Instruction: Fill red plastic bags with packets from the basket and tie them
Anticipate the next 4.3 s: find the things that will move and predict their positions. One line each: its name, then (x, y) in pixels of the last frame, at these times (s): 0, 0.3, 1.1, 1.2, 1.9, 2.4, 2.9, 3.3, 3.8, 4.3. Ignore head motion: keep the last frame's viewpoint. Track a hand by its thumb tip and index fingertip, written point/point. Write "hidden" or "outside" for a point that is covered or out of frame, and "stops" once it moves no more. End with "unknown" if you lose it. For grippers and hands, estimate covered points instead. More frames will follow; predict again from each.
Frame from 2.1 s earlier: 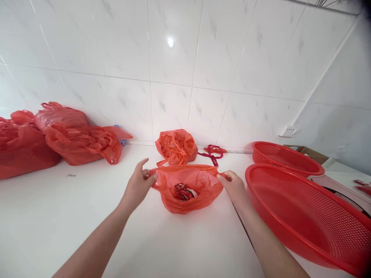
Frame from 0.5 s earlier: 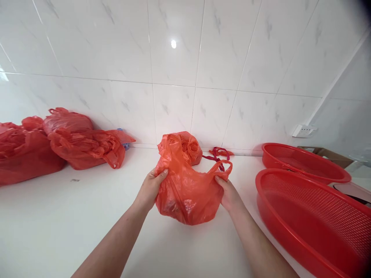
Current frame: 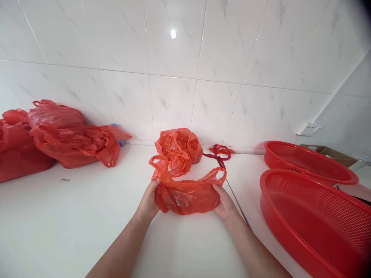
red plastic bag: (187, 195) (183, 201) (174, 206) (173, 208) (182, 208) (184, 208) (184, 206) (190, 204) (188, 195) (185, 197)
left hand: (164, 178)/(167, 174) (172, 185)/(173, 179) (169, 182)/(168, 193) (171, 182)/(172, 188) (178, 193)/(184, 188) (176, 194)/(181, 194) (177, 192)/(176, 200) (180, 198)/(182, 201) (159, 183)/(161, 185) (175, 195)/(173, 175)
right hand: (213, 183)/(207, 182) (206, 185)/(201, 182) (186, 184)/(180, 182) (177, 194)/(175, 182) (187, 184)/(185, 186) (189, 189)/(191, 187) (192, 191)/(189, 186) (197, 189)/(191, 182) (213, 180)/(208, 178) (198, 188)/(196, 186)

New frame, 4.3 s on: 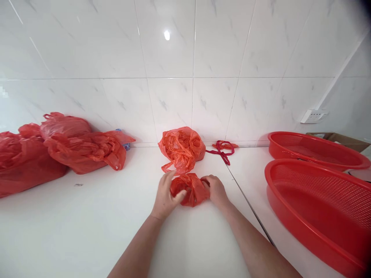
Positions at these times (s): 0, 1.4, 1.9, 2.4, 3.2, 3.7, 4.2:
red plastic bag: (190, 190) (52, 198) stops
red plastic bag: hidden hidden (178, 143) (124, 178) (173, 202) (192, 185) (186, 187)
left hand: (182, 191)/(178, 172) (163, 162)/(165, 147) (167, 134)/(171, 131) (128, 169)/(127, 175) (160, 179)/(162, 184) (180, 198)/(175, 184) (162, 191)/(161, 185)
right hand: (204, 183)/(201, 182) (196, 189)/(191, 189) (197, 189)/(193, 188) (194, 191)/(191, 188) (181, 216)/(175, 197) (215, 177)/(213, 174) (220, 169)/(221, 169)

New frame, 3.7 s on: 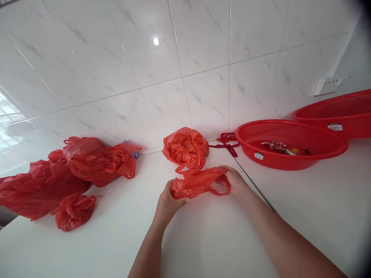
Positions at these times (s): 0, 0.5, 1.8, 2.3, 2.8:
red plastic bag: (197, 183) (191, 186) (194, 191) (198, 199) (204, 200)
left hand: (186, 198)/(180, 184) (169, 193)/(168, 188) unknown
right hand: (220, 172)/(218, 170) (222, 163)/(225, 163) (202, 199)/(198, 179) (207, 190)/(211, 189) (215, 178)/(217, 179)

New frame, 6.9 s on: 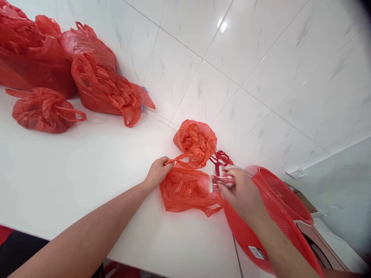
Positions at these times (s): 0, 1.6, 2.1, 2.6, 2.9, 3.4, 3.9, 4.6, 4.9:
red plastic bag: (187, 190) (192, 186) (185, 187) (191, 186) (192, 185) (192, 185) (204, 173) (200, 204) (202, 204)
red and white patterned packet: (222, 182) (180, 183) (180, 183) (181, 186) (182, 186) (181, 187) hidden hidden hidden
handful of small wrapped packets: hidden hidden (203, 178) (185, 177) (186, 177) (187, 178) hidden hidden hidden
left hand: (174, 163)/(171, 169) (174, 161)/(171, 167) (173, 161)/(172, 166) (173, 160)/(172, 165) (174, 160)/(173, 165) (177, 161)/(173, 166) (203, 133)/(201, 136) (180, 156)/(172, 133) (179, 201)/(175, 163)

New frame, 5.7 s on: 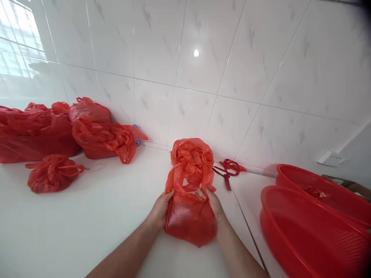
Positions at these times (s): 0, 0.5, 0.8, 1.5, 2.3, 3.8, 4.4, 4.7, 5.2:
red plastic bag: (190, 215) (195, 216) (194, 222) (191, 232) (193, 227) (197, 226) (200, 229) (206, 236) (146, 222)
left hand: (178, 190)/(182, 189) (184, 195)/(187, 193) (178, 191)/(178, 200) (190, 202)/(186, 203) (190, 212)/(188, 197) (182, 210)/(188, 210) (209, 262)/(220, 276) (207, 256)/(212, 219) (142, 226)/(147, 213)
right hand: (205, 184)/(206, 198) (205, 187)/(200, 187) (209, 187)/(192, 194) (181, 204)/(182, 202) (197, 195)/(195, 196) (206, 194)/(201, 191) (205, 198)/(199, 197) (205, 195)/(202, 192) (204, 198)/(201, 196)

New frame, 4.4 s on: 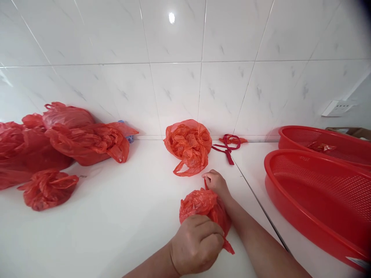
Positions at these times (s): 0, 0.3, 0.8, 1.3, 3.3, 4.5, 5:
red plastic bag: (204, 211) (212, 215) (146, 219) (65, 203) stops
red plastic bag: hidden hidden hidden hidden (212, 187) (207, 181) (202, 183)
left hand: (217, 240)/(229, 251) (216, 232)/(216, 198) (146, 221)/(149, 208) (130, 190)/(128, 177) (203, 205)/(192, 171) (183, 184)/(178, 181) (168, 171)/(167, 172)
right hand: (208, 178)/(201, 178) (207, 176)/(204, 173) (206, 178)/(204, 177) (205, 177)/(204, 172) (219, 181)/(219, 185) (212, 185)/(205, 180) unknown

